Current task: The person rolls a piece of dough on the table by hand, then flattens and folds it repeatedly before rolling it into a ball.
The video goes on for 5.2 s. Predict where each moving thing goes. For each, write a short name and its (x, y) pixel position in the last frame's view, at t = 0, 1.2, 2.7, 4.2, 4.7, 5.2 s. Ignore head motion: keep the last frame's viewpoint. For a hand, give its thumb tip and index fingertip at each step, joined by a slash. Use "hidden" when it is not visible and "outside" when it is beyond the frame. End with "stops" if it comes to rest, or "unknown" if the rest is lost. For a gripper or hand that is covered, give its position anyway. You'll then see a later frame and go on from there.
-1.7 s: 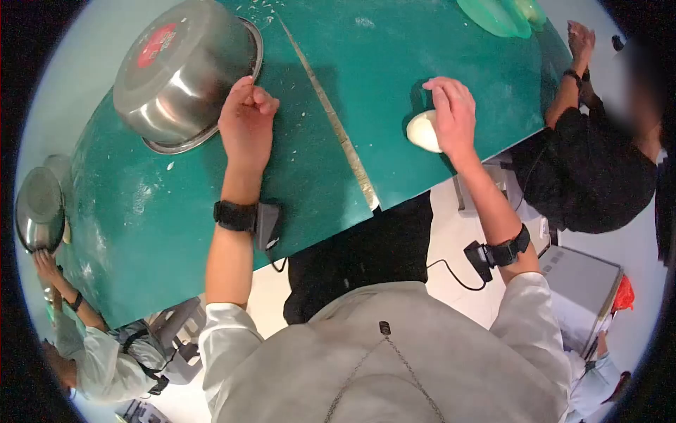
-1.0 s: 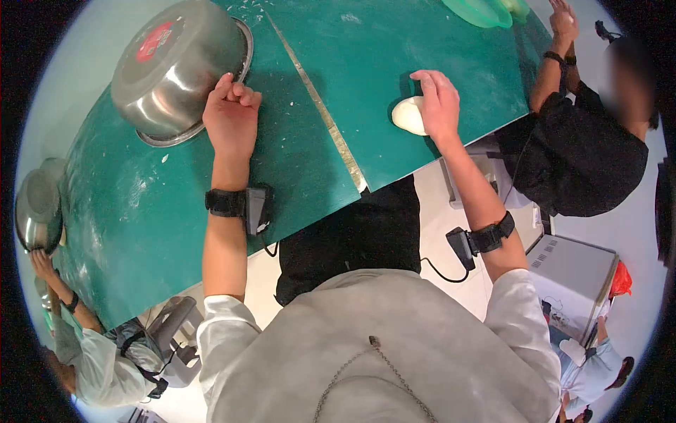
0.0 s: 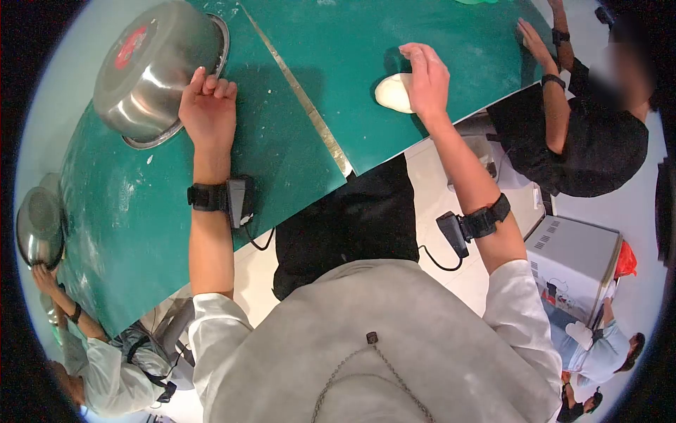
piece of white dough: (399, 93) (391, 112) hidden (416, 94) stops
right hand: (415, 51)/(405, 49) (379, 123)/(377, 106) (388, 77)/(399, 79) (409, 80)/(407, 72) (409, 80)/(408, 73) unknown

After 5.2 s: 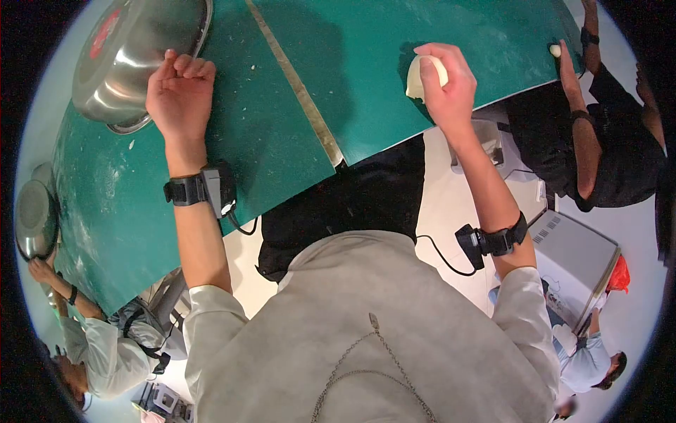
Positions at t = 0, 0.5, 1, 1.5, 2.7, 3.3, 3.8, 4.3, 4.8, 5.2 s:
piece of white dough: (427, 78) (426, 78) (428, 78) (429, 78) (428, 76) (418, 68) (409, 62) (398, 66) (393, 46) (411, 57)

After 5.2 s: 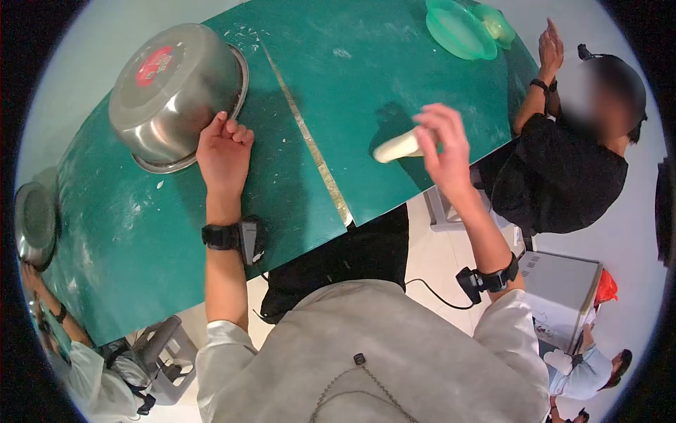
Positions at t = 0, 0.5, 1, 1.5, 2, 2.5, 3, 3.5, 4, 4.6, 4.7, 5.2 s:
piece of white dough: (404, 145) (367, 141) (364, 130) (415, 147) (400, 121) (405, 135) (397, 126) (390, 117) (389, 146) (399, 118) (396, 117) (388, 121)
right hand: (413, 135)/(417, 123) (358, 123)/(374, 101) (359, 129)/(354, 114) (420, 140)/(417, 130) (381, 73)/(390, 82) (413, 122)/(412, 111) (371, 132)/(383, 105) (374, 59)/(380, 50) (389, 145)/(392, 126) (343, 87)/(353, 72) (345, 82)/(352, 70) (351, 67)/(356, 64)

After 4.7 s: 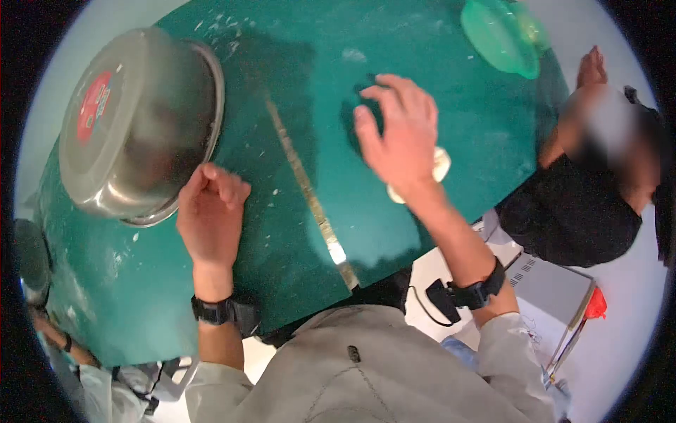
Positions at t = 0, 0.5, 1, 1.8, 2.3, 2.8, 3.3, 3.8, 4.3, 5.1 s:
piece of white dough: (425, 172) (410, 167) (406, 177) (404, 188) (402, 195) (398, 179) (395, 164) (440, 225) (404, 192) (428, 224)
left hand: (194, 170)/(212, 177) (199, 169)/(216, 172) (187, 174)/(200, 173) (189, 171)/(201, 172) (191, 176)/(205, 177) (192, 176)/(205, 175) (201, 176)/(218, 179) (208, 176)/(226, 177) stops
right hand: (359, 113)/(370, 93) (368, 89)/(375, 80) (410, 191)/(420, 151) (332, 137)/(360, 87) (393, 211)/(404, 182) (366, 169)/(390, 131) (414, 93)/(409, 77) (436, 208)/(439, 193) (385, 172)/(398, 166) (438, 199)/(436, 202)

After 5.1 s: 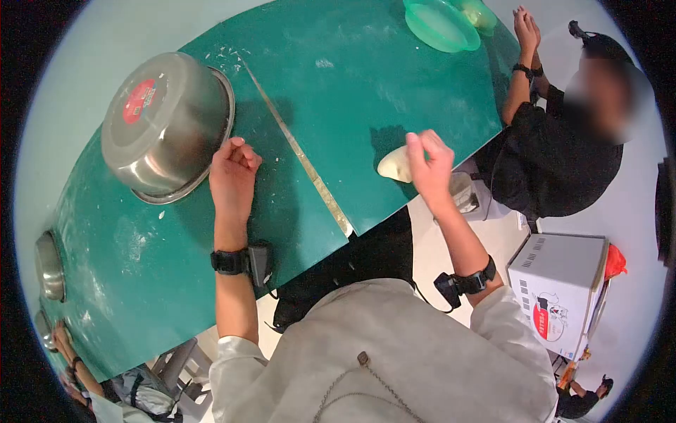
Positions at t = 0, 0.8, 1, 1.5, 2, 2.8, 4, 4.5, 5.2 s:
piece of white dough: (399, 165) (372, 129) (371, 141) (364, 138) (356, 135) (394, 143) (386, 171) (369, 139) (370, 134)
left hand: (227, 143)/(240, 143) (232, 139)/(245, 139) (230, 141)/(244, 141) (232, 140)/(245, 141) (230, 140)/(247, 144) (241, 141)/(256, 143) (242, 140)/(259, 143) (248, 138)/(265, 143) (248, 141)/(264, 148)
right hand: (400, 142)/(401, 147) (355, 81)/(358, 84) (361, 94)/(362, 92) (354, 172)/(362, 152) (342, 101)/(348, 98) (381, 131)/(382, 121) (384, 169)/(384, 156) (351, 93)/(360, 98) (334, 90)/(351, 99)

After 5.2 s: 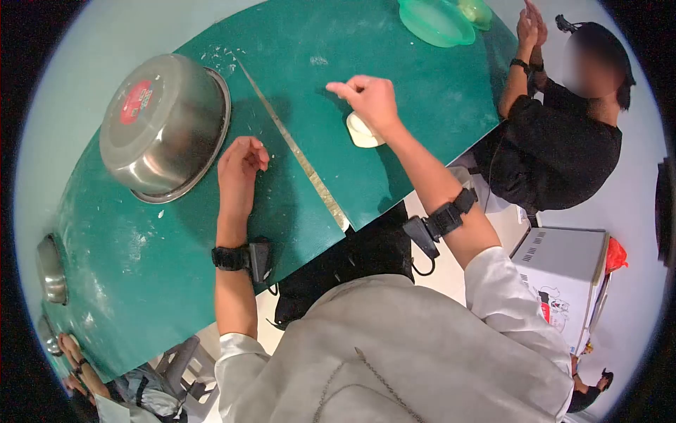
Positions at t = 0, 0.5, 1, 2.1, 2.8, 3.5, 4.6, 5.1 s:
piece of white dough: (364, 129) (375, 142) (376, 128) hidden (339, 107) (389, 158) (386, 151) (384, 150)
left hand: (244, 139)/(259, 146) (243, 142)/(258, 146) (235, 142)/(253, 146) (212, 144)/(226, 141) (212, 138)/(224, 138) (207, 144)/(218, 143) (373, 150)/(371, 140) (371, 149)/(370, 141)
right hand: (327, 87)/(345, 95) (366, 118)/(355, 113) (367, 121)/(367, 109) (338, 130)/(350, 137) (321, 54)/(325, 53) (397, 159)/(403, 134) (391, 138)/(382, 132) (389, 138)/(381, 133)

